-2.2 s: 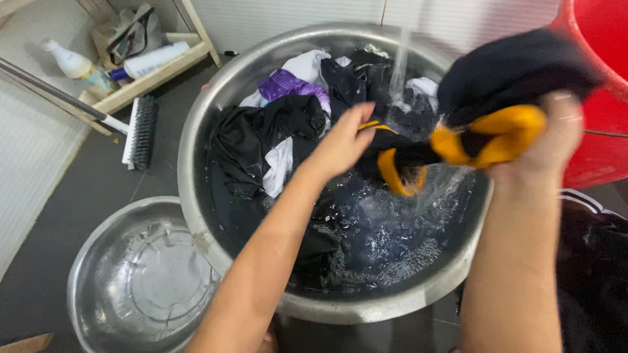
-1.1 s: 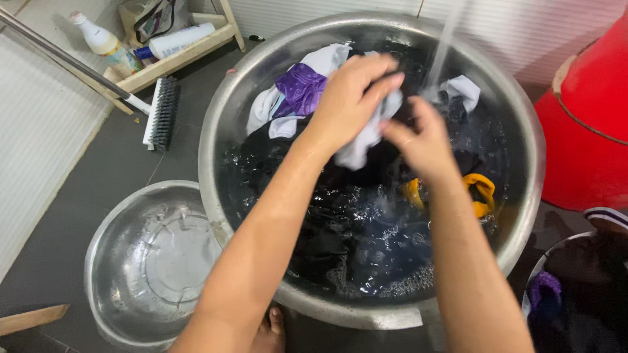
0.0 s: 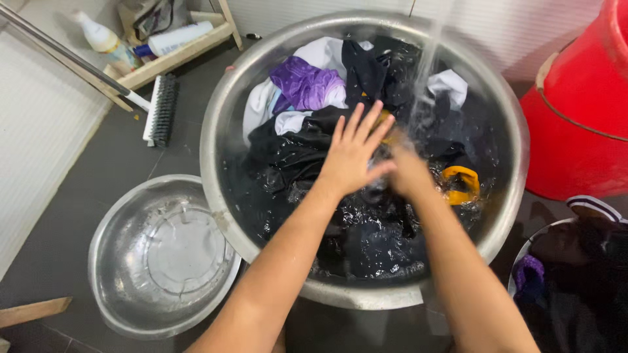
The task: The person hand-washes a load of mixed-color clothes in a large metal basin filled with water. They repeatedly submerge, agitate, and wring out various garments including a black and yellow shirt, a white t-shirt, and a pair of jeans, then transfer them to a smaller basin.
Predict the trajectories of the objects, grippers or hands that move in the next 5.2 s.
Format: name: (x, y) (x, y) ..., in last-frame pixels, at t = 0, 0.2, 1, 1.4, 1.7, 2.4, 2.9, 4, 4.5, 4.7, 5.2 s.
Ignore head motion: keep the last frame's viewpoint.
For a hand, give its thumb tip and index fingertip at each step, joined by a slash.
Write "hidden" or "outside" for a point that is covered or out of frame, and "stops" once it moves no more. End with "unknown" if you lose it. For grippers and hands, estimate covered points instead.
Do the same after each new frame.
black and yellow shirt: (442, 165) (442, 165) (442, 165) (442, 165) (442, 165) (442, 165) (442, 165) (442, 165) (442, 165) (428, 153) (399, 169)
black garment with large white panel: (385, 167) (417, 107) (382, 180) (397, 132) (439, 69) (417, 124) (397, 151) outside (549, 272) stops
left hand: (393, 166)/(386, 114) (410, 172)/(378, 99) (379, 176)/(377, 105) (383, 184)/(360, 113) (390, 131)/(373, 89) (375, 104)/(394, 88) (397, 140)/(405, 147) (493, 208)/(512, 190) (378, 177)/(374, 143) (353, 185)/(356, 165) (368, 112)/(371, 115)
right hand: (390, 161)/(390, 148) (456, 61)/(466, 70) (376, 179)/(363, 157) (402, 118)/(404, 119) (536, 50)/(514, 44) (454, 125)/(441, 125) (374, 194)/(386, 191) (528, 307)/(553, 315) (504, 169)/(517, 164) (389, 181)/(404, 151) (378, 137)/(381, 128)

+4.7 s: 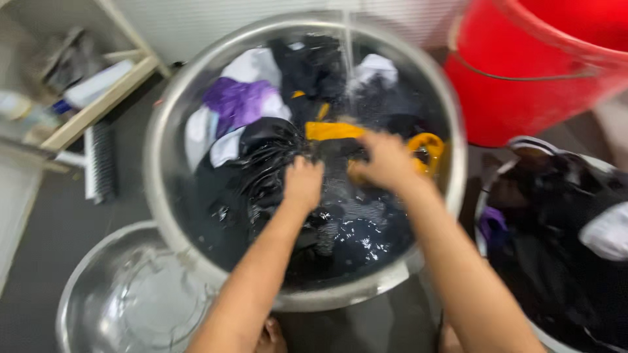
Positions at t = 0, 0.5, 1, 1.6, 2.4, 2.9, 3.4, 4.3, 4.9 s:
black and yellow shirt: (358, 142) (334, 166) (286, 140) (305, 160) stops
glossy black garment with white trim: (265, 162) (265, 162) (265, 162) (276, 131) (325, 154) (331, 151) (362, 42) (326, 183) (329, 78)
left hand: (321, 183)/(318, 163) (308, 111)/(313, 113) (339, 190)/(325, 157) (282, 80)/(277, 95) (326, 162)/(314, 124) (338, 174)/(321, 140) (324, 111)/(297, 82) (315, 194)/(314, 165) (286, 97)/(273, 78)
right hand: (351, 170)/(356, 138) (327, 132)/(327, 122) (458, 3)/outside (297, 178)/(308, 126) (326, 152)/(336, 98) (343, 146)/(344, 141) outside (322, 178)/(319, 163) (406, 16)/(402, 21)

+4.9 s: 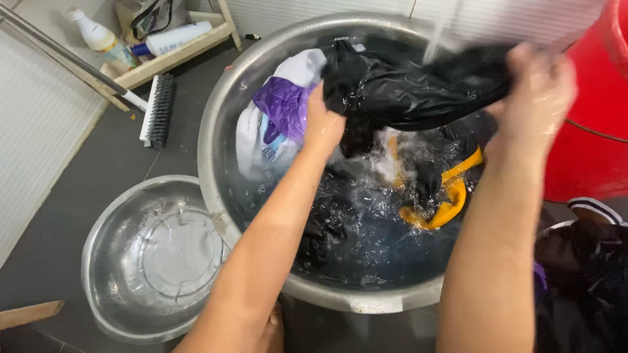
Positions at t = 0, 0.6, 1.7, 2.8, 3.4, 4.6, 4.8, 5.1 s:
glossy black garment with white trim: (412, 90) (403, 140) (423, 150) (424, 183) (489, 162) outside outside outside
left hand: (353, 98)/(347, 76) (368, 111)/(389, 112) (409, 124)/(421, 126) (443, 186)/(462, 199) (440, 183)/(464, 153) (475, 171)/(495, 160) (567, 217)/(599, 168) outside
right hand: (514, 51)/(505, 55) (442, 136)/(436, 121) (448, 145)/(462, 134) (382, 237)/(371, 221) (479, 219)/(466, 197) outside outside outside

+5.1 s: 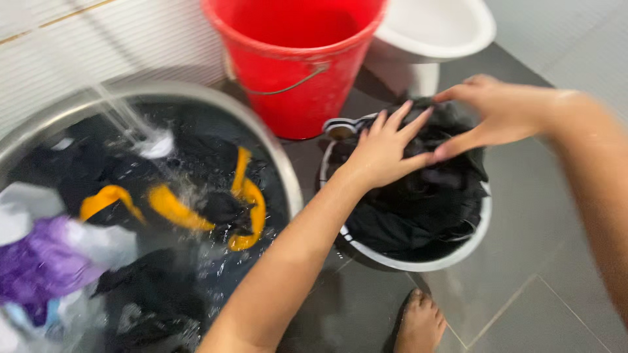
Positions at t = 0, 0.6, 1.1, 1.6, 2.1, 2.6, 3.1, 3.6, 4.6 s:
glossy black garment with white trim: (437, 147) (432, 163) (242, 221) stops
black garment with gray print: (157, 294) (157, 294) (157, 294) (141, 290) (25, 250) (177, 268) (44, 214) (162, 257) (150, 180)
left hand: (432, 165)/(426, 108) (400, 158)/(382, 118) (224, 256)/(205, 223) (103, 274)/(97, 264) outside (150, 265)/(125, 252) (95, 259)/(58, 230) (106, 242)/(88, 225) (128, 214)/(107, 201)
right hand: (445, 166)/(441, 103) (388, 129)/(395, 96) (241, 223)/(217, 198) (185, 286)/(161, 246) (65, 255)/(57, 220) (191, 258)/(169, 263) outside (147, 256)/(127, 235) (194, 118)/(190, 102)

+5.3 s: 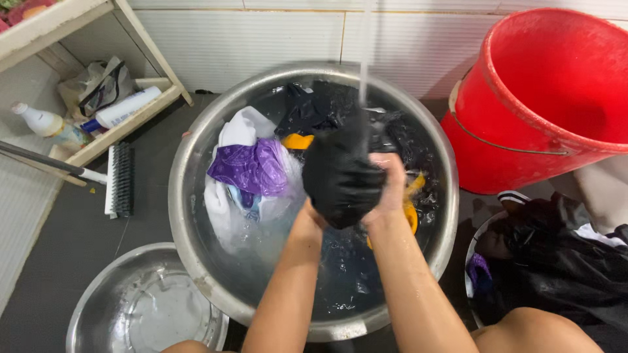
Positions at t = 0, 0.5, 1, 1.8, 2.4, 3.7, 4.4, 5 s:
black garment with gray print: (343, 176) (344, 173) (310, 158) (188, 223) (84, 314) (74, 350) stops
purple, blue and white jersey: (250, 170) (250, 170) (250, 170) (250, 170) (250, 170) (308, 198) (319, 134) (322, 164)
left hand: (323, 145)/(342, 135) (332, 149)/(346, 138) (320, 140)/(324, 126) (269, 192)/(275, 180) (149, 299)/(122, 269) (280, 164)/(283, 141) (314, 181)/(281, 123) (301, 187)/(299, 154)
right hand: (381, 153)/(358, 151) (400, 191)/(369, 186) (350, 148)/(356, 151) (249, 281)/(246, 271) (228, 228)/(208, 208) (323, 197)/(314, 184) (317, 130)/(313, 113) (340, 151)/(325, 116)

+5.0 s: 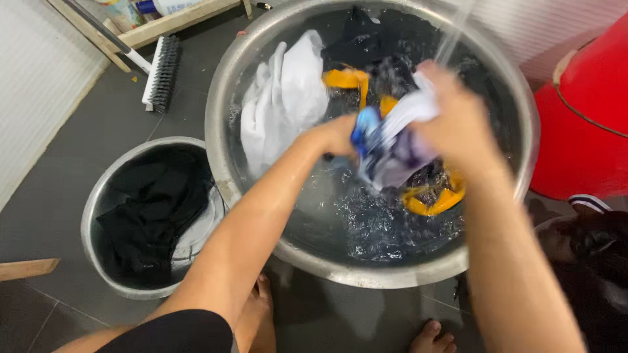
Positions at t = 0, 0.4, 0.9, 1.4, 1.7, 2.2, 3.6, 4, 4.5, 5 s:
purple, blue and white jersey: (397, 137) (359, 165) (511, 59) (444, 96) (451, 107) (419, 95) (383, 187) (389, 202) (283, 130) (166, 201)
white t-shirt: (283, 103) (283, 103) (283, 103) (283, 103) (283, 103) (283, 103) (283, 103) (283, 103) (283, 103) (277, 137)
left hand: (362, 156)/(369, 122) (344, 174)/(349, 112) (433, 136)/(423, 81) (466, 89)/(446, 28) (398, 68)/(416, 64) (429, 78)/(412, 20) (386, 181)/(441, 143) (382, 199)/(410, 199) (286, 110)/(294, 108) (185, 154)/(175, 112)
right hand: (425, 128)/(423, 87) (373, 162)/(368, 150) (624, 42)/(592, 20) (469, 115)/(390, 117) (559, 89)/(466, 65) (469, 107)/(410, 101) (329, 240)/(313, 225) (334, 252)/(326, 241) (292, 194)/(269, 176) (288, 207)/(286, 191)

